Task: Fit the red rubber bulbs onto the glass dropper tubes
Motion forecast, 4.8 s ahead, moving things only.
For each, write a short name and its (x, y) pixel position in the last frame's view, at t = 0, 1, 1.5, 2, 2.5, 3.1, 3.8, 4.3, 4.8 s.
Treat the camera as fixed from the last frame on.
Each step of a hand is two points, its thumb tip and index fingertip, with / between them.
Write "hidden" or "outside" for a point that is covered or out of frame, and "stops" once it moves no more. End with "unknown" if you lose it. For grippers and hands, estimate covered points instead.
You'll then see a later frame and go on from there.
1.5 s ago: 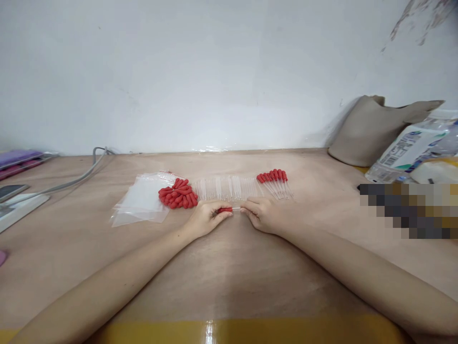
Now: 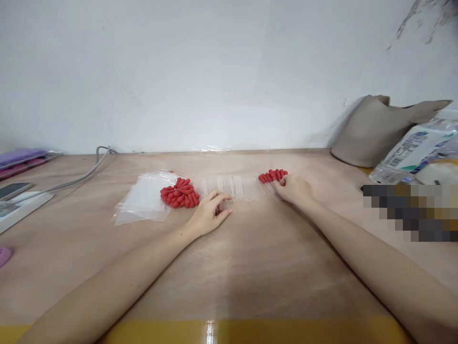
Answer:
glass dropper tube: hidden hidden (238, 209) (238, 212) (238, 211) (244, 197) (240, 203) stops
red rubber bulb: hidden hidden hidden hidden (193, 191) (221, 209) (224, 206) (225, 201) (229, 205)
left hand: (230, 210)/(233, 200) (229, 205)/(231, 202) (199, 196)/(188, 193) (201, 199)/(191, 196) (200, 200)/(194, 198) (227, 209)/(228, 200) (233, 211)/(231, 189) (231, 206)/(229, 201) (230, 207)/(234, 206)
right hand: (276, 183)/(281, 191) (261, 188)/(260, 190) (250, 210)/(253, 211) (246, 215)/(247, 210) (248, 209)/(248, 210) (256, 199)/(248, 196) (248, 206)/(245, 205) (247, 208)/(246, 209) (247, 208)/(245, 212)

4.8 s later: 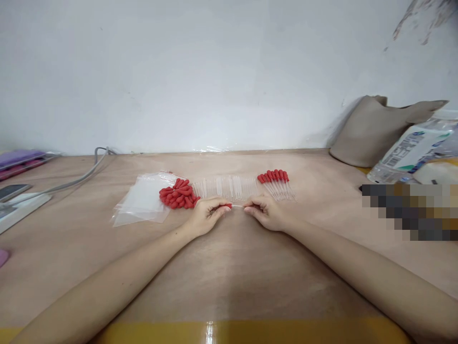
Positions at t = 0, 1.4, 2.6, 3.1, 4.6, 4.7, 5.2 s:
glass dropper tube: (239, 205) (240, 211) (280, 187) (279, 187) hidden hidden hidden
red rubber bulb: (228, 205) (227, 212) (274, 175) (276, 175) hidden hidden hidden
glass dropper tube: hidden hidden hidden hidden (248, 188) (244, 195) (239, 202)
left hand: (229, 207)/(233, 206) (234, 216)/(236, 211) (233, 217)/(235, 205) (234, 218)/(236, 208) (227, 204)/(227, 204) stops
right hand: (246, 209)/(244, 212) (243, 212)/(243, 216) (281, 177)/(284, 185) (273, 180)/(279, 188) (258, 193)/(252, 191) (254, 198)/(249, 197) (249, 204)/(246, 207)

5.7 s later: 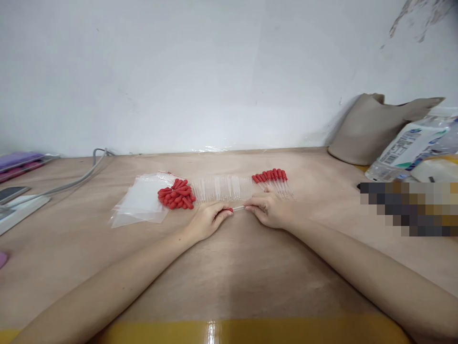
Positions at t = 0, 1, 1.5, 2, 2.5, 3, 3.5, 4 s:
glass dropper tube: (239, 208) (237, 210) (236, 208) (279, 185) hidden hidden hidden hidden
red rubber bulb: (229, 210) (224, 211) (225, 208) (273, 173) (273, 174) hidden hidden hidden
glass dropper tube: hidden hidden hidden hidden hidden hidden (259, 189) (249, 188)
left hand: (231, 212)/(233, 213) (231, 214)/(233, 211) (232, 212)/(232, 205) (230, 213)/(230, 203) (230, 212)/(230, 207) (231, 212)/(230, 207) (215, 190)/(212, 194) (191, 209)/(193, 205)
right hand: (249, 207)/(245, 210) (242, 209)/(241, 215) (242, 208)/(243, 213) (278, 178)/(281, 187) (268, 183)/(276, 190) (257, 189)/(260, 193) (262, 194)/(267, 199) (257, 192)/(257, 195)

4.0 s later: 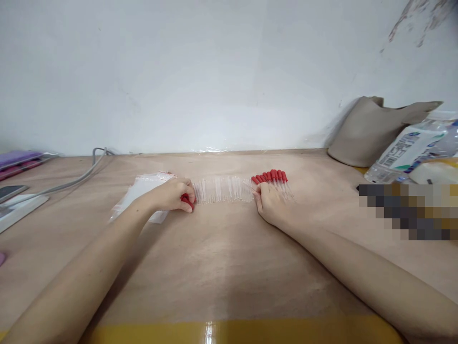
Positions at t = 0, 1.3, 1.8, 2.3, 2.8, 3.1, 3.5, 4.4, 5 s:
glass dropper tube: (250, 188) (237, 203) (238, 204) (240, 210) (240, 206) (239, 212) (238, 211) (269, 185) hidden
red rubber bulb: (186, 198) (226, 202) (227, 203) (229, 211) (225, 208) (225, 213) (226, 212) (264, 176) hidden
left hand: (191, 209)/(193, 205) (227, 200)/(224, 197) (232, 209)/(231, 206) (234, 215)/(235, 216) (232, 213)/(232, 208) (233, 217)/(235, 213) (233, 217)/(236, 213) (231, 211)/(232, 203) (232, 211)/(232, 208)
right hand: (257, 193)/(258, 196) (245, 207)/(244, 209) (246, 208)/(242, 210) (248, 209)/(247, 215) (250, 207)/(247, 209) (247, 212)/(246, 216) (244, 213)/(245, 218) (268, 184)/(273, 192) (256, 186)/(259, 192)

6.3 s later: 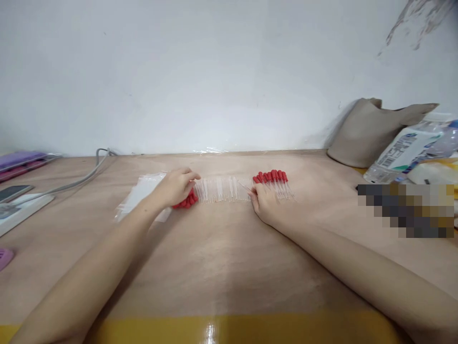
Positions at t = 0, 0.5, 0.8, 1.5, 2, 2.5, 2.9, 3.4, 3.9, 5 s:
glass dropper tube: (246, 188) (246, 191) (246, 192) (242, 199) (238, 203) (241, 207) (242, 203) (241, 208) (240, 210) (269, 186)
red rubber bulb: hidden (185, 189) (189, 183) (228, 201) (227, 202) (231, 208) (228, 205) (228, 208) (228, 210) (265, 175)
left hand: (196, 182)/(200, 183) (193, 192)/(188, 194) (200, 180)/(197, 181) (231, 205)/(233, 197) (231, 205)/(231, 205) (234, 211)/(235, 212) (234, 209)/(235, 203) (233, 212)/(234, 208) (234, 214)/(235, 210) (229, 206)/(230, 201)
right hand: (252, 193)/(251, 195) (255, 198)/(247, 194) (254, 198)/(248, 198) (250, 202)/(248, 204) (247, 207)/(244, 209) (249, 206)/(245, 209) (252, 206)/(250, 205) (250, 207)/(247, 212) (244, 210)/(244, 216) (269, 180)/(273, 188)

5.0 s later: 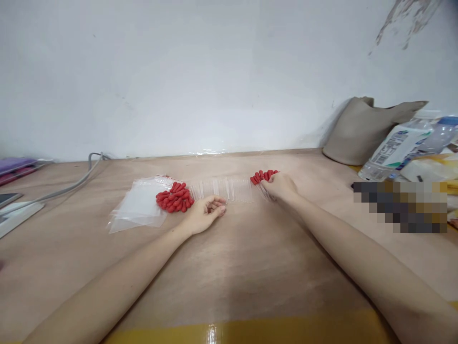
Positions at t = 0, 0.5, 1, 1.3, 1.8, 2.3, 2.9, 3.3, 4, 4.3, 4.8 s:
glass dropper tube: hidden hidden (248, 189) (243, 190) (242, 193) (242, 195) (233, 203) (234, 206) (235, 210) stops
red rubber bulb: hidden hidden hidden hidden (177, 182) (174, 175) (221, 205) (223, 205) (222, 212) stops
left hand: (225, 208)/(226, 203) (226, 209)/(227, 205) (226, 209)/(228, 206) (208, 185)/(205, 192) (188, 187)/(184, 184) (187, 174)/(184, 174) (225, 205)/(218, 203) (228, 211)/(227, 207) (230, 216)/(231, 212) (227, 215)/(230, 212) (229, 218)/(231, 215)
right hand: (265, 181)/(269, 189) (255, 186)/(259, 193) (251, 187)/(252, 190) (251, 196)/(250, 197) (251, 202)/(245, 198) (251, 202)/(245, 200) (244, 207)/(237, 205) (241, 210)/(233, 209) (244, 211)/(237, 209) (245, 210)/(242, 213) (240, 213)/(240, 218)

